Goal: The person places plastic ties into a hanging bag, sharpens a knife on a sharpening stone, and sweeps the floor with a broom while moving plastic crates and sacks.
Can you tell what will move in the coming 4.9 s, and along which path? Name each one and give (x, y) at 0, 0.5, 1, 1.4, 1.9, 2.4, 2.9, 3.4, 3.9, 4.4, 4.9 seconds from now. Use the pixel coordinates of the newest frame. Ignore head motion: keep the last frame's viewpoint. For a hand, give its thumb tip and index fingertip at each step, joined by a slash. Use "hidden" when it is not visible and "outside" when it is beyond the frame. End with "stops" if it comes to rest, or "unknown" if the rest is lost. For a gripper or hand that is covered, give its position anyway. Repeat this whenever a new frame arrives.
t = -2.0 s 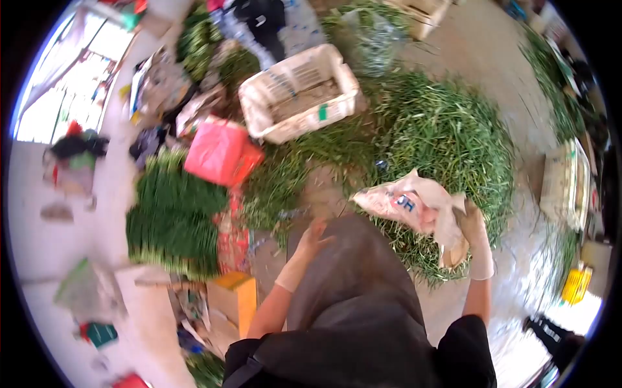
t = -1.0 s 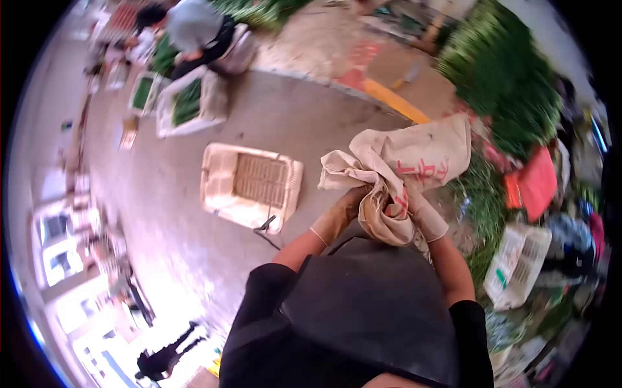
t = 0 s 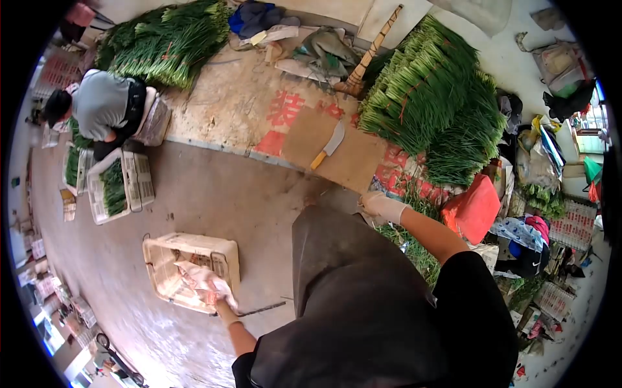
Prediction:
straw hand broom: (370, 53) (370, 53) (370, 55) (384, 56) (386, 58) (384, 92) (351, 123) (384, 150) (383, 159) (365, 139) (392, 187)
left hand: (225, 295)/(223, 292) (319, 263)/(314, 261) (381, 227)/(377, 230) (390, 212)/(388, 215) (404, 213)/(403, 217) (410, 253)/(408, 257) (343, 169)/(333, 160) (338, 162)/(330, 142) (335, 164)/(333, 144) (330, 173)/(328, 153) (320, 184)/(316, 166)
right hand: (365, 208)/(363, 205) (392, 95)/(390, 93) (387, 33)/(377, 26) (397, 41)/(390, 36) (401, 43)/(398, 40) (404, 90)/(406, 90) (355, 116)/(360, 120) (389, 140)/(387, 148) (401, 151)/(394, 157) (378, 142)/(382, 142) (414, 200)/(419, 196)

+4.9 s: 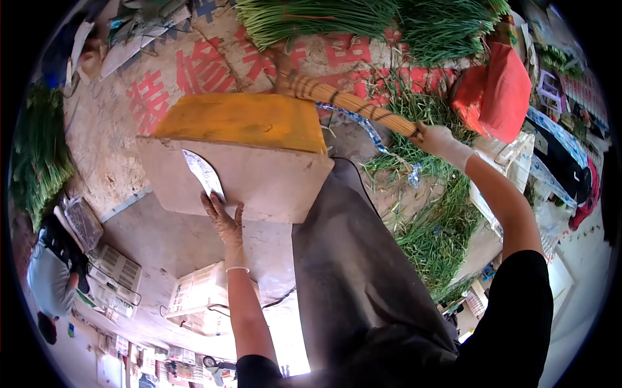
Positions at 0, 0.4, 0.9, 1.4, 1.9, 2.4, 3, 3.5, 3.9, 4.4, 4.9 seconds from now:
straw hand broom: (364, 109) (452, 180) (431, 114) (455, 217) (470, 243) (462, 196) (460, 269) (488, 241) (475, 221) (469, 217) (433, 235)
left hand: (239, 204)/(211, 191) (241, 173)/(219, 151) (251, 162)/(230, 132) (248, 160)/(228, 134) (452, 228)/(441, 222) (455, 185)/(448, 180) (456, 266)/(450, 264) (427, 238)/(419, 234) (363, 279)/(355, 275) (326, 321)/(316, 315) (253, 327)/(251, 321)
right hand: (414, 140)/(420, 125) (475, 221)/(483, 212) (445, 155)/(446, 158) (461, 258)/(464, 261) (460, 283)/(459, 273) (478, 220)/(473, 205) (470, 279)/(465, 277) (489, 246)/(484, 244) (474, 232)/(471, 229) (466, 232)/(463, 226) (436, 263)/(437, 259)

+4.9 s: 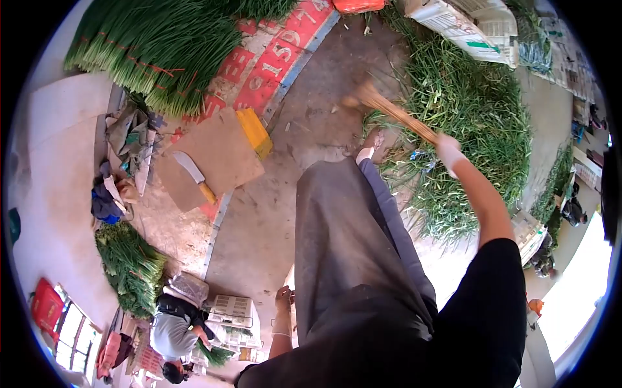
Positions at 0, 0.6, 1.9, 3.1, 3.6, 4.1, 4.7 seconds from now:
straw hand broom: (406, 119) (329, 111) (316, 152) (428, 209) (376, 101) (495, 155) outside
yellow box with cardboard top: (212, 159) (212, 159) (211, 158) (205, 152) (198, 147) stops
left hand: (289, 290)/(288, 285) (305, 306)/(303, 302) (259, 202)/(251, 186) (256, 152)/(256, 145) (271, 241)/(271, 229) (300, 178)/(294, 169) outside
right hand: (437, 144)/(437, 139) (358, 136)/(360, 128) (346, 175)/(348, 165) (449, 251)/(453, 245) (390, 124)/(395, 121) (508, 176)/(511, 173) outside

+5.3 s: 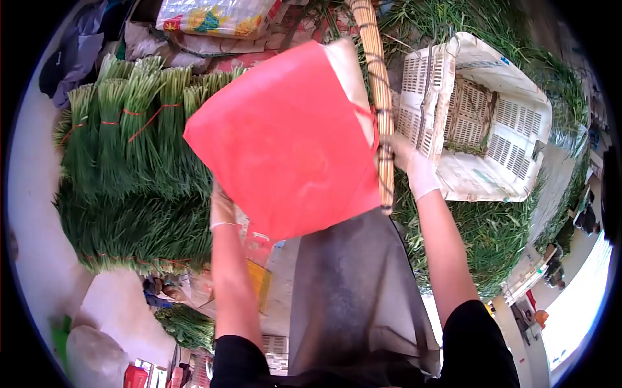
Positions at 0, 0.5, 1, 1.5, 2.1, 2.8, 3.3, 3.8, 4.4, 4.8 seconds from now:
straw hand broom: (379, 87) (356, 45) (304, 231) (378, 166) (394, 194) (387, 247) (424, 240) (381, 244) (292, 202) (344, 233)
red fabric bag cushion: (285, 141) (302, 163) (279, 293) (281, 270) (276, 267) (281, 265) (275, 265) (277, 254) (294, 295) (281, 276)
left hand: (221, 162)/(236, 158) (232, 201)/(224, 196) (258, 296)/(237, 298) (285, 278)/(257, 281) (276, 282)/(250, 281) (283, 291)/(256, 290) (270, 290)/(245, 289) (260, 286)/(244, 284) (293, 330)/(276, 331) (260, 308)/(246, 303)
right hand: (375, 135)/(372, 131) (387, 152)/(377, 152) (350, 297)/(348, 277) (427, 228)/(430, 206) (438, 253)/(441, 233) (433, 295)/(433, 276) (467, 277)/(464, 262) (411, 297)/(417, 277) (353, 266)/(352, 260) (357, 254)/(362, 243)

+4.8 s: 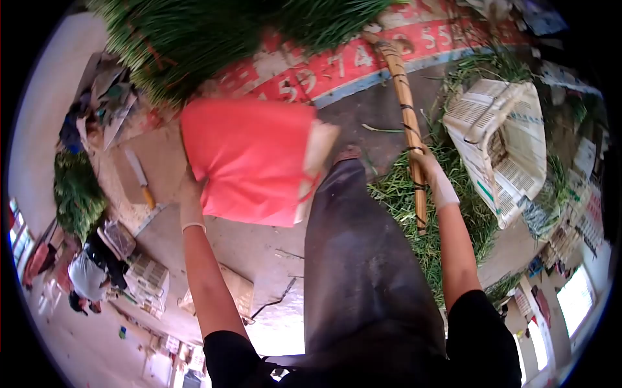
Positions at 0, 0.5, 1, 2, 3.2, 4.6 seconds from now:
straw hand broom: (410, 126) (455, 200) (472, 186) (445, 273) (462, 268) (526, 269)
red fabric bag cushion: (253, 160) (247, 158) (254, 158) (237, 131) (237, 131) hidden
white plastic crate with green tape: (498, 147) (498, 147) (498, 147) (496, 150) (462, 152) (482, 215)
left hand: (209, 176)/(193, 160) (218, 179)/(196, 162) (297, 168)/(291, 140) (484, 173)/(486, 168) (477, 109)/(463, 107) (518, 208)/(514, 204)
right hand: (411, 153)/(413, 151) (454, 240)/(462, 237) (449, 209)/(452, 209) (429, 299)/(423, 304) (455, 291)/(450, 296) (533, 210)/(531, 210)

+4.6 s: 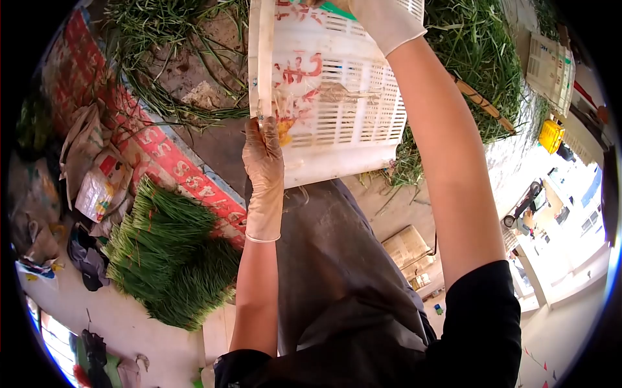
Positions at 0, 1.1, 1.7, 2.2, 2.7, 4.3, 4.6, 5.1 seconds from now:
white plastic crate with green tape: (330, 97) (334, 81) (330, 96) (334, 100) (337, 86) (397, 236) (412, 285) (394, 275)
small green scrubbing rag: (330, 8) outside (274, 77) (288, 193) (373, 95) (475, 319) (440, 311) (374, 289)
left hand: (269, 121)/(267, 120) (262, 123)/(269, 118) (250, 137)/(258, 125) (262, 134)/(268, 127) (336, 137)/(319, 105) (304, 204)/(287, 179) (385, 227)/(381, 218) (414, 249)/(415, 242)
right hand: outside (301, 5)/outside (281, 117)/(279, 92) (293, 207)/(288, 194) (363, 102)/(367, 96) (462, 327)/(469, 315) (435, 313)/(436, 309) (375, 290)/(376, 287)

